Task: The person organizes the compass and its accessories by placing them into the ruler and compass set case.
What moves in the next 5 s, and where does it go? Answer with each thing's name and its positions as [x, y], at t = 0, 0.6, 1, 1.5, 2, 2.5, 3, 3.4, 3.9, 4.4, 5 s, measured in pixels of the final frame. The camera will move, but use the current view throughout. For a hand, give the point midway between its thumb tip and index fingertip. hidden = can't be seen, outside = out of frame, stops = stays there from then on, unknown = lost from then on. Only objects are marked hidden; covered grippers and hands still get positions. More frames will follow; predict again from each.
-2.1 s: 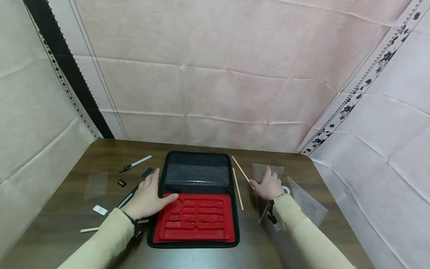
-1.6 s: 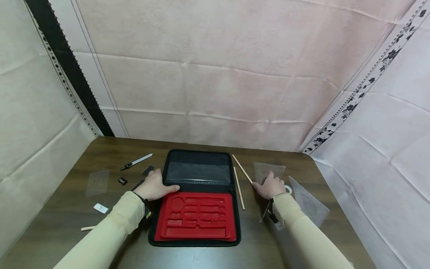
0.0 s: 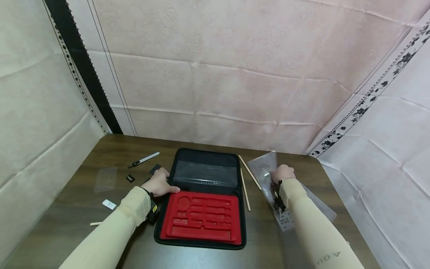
black compass set case with red tray: [204, 197] [204, 196] [201, 197] [200, 200] [199, 201] [198, 202] [198, 203] stops
clear 30-60 degree set square: [267, 173] [259, 175] [260, 169] [243, 144] [219, 126] [207, 136] [203, 144] [202, 150] [197, 165] [195, 167] [193, 170]
left hand: [172, 183] [172, 183] [169, 186] [166, 190] [166, 191] [166, 191] [167, 191] [167, 192] [167, 193] [176, 193] [178, 200]
right hand: [273, 172] [261, 181] [266, 177] [252, 149] [225, 130] [217, 139] [213, 146] [214, 150] [210, 161] [208, 164] [205, 168]

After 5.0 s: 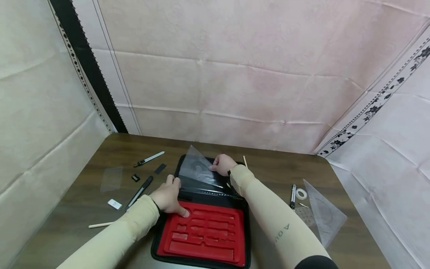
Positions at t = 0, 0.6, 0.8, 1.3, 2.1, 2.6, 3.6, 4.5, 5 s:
clear 30-60 degree set square: [199, 170] [198, 170] [198, 170] [195, 173] [192, 177] stops
right hand: [211, 168] [202, 158] [203, 159] [200, 163] [195, 166] [192, 165] [205, 168] [199, 165] [198, 167]

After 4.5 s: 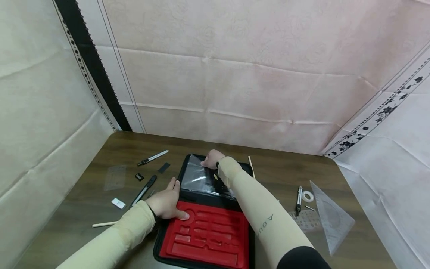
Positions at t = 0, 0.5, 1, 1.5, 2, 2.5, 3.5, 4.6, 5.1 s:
clear 45 degree set square: [332, 218] [332, 218] [332, 218] [332, 218] [332, 218] [335, 218] [337, 218] [313, 185] [255, 163]
right hand: [203, 165] [202, 167] [209, 169] [216, 168] [301, 180] [331, 211] [336, 210] [309, 165] [262, 152]

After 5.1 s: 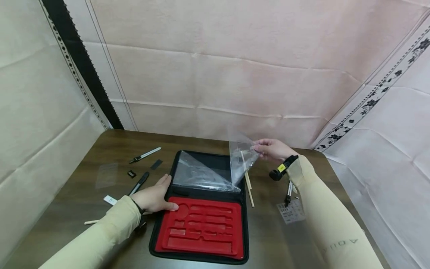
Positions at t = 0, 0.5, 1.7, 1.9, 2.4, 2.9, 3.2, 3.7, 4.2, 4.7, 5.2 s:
clear 45 degree set square: [241, 155] [227, 138] [213, 151] [211, 154] [210, 156] [209, 158] [210, 159] [210, 160] [207, 163] [202, 168] [203, 170]
right hand: [252, 147] [235, 127] [222, 139] [220, 141] [220, 144] [220, 145] [221, 146] [220, 147] [216, 147] [211, 147] [212, 153]

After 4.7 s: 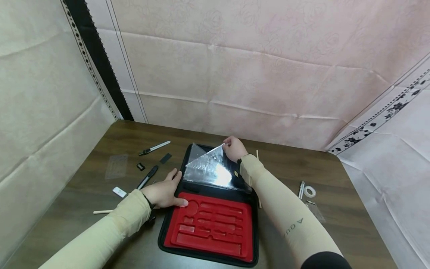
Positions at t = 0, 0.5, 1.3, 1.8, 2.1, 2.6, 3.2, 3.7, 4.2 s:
right hand: [222, 145] [222, 151] [221, 156] [219, 156] [220, 159] [222, 156] [226, 163] [225, 163] [209, 158]

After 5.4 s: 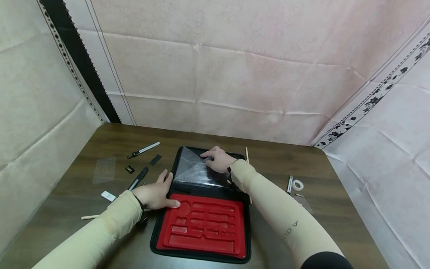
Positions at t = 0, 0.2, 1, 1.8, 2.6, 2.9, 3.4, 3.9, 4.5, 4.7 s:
small perforated metal erasing shield: [303, 205] [303, 205] [303, 205] [294, 208] [285, 200] [284, 200] [278, 196] [266, 167] [233, 150] [231, 151]
right hand: [203, 159] [220, 152] [279, 166] [291, 203] [276, 197] [274, 197] [273, 192] [262, 159] [236, 143] [233, 145]

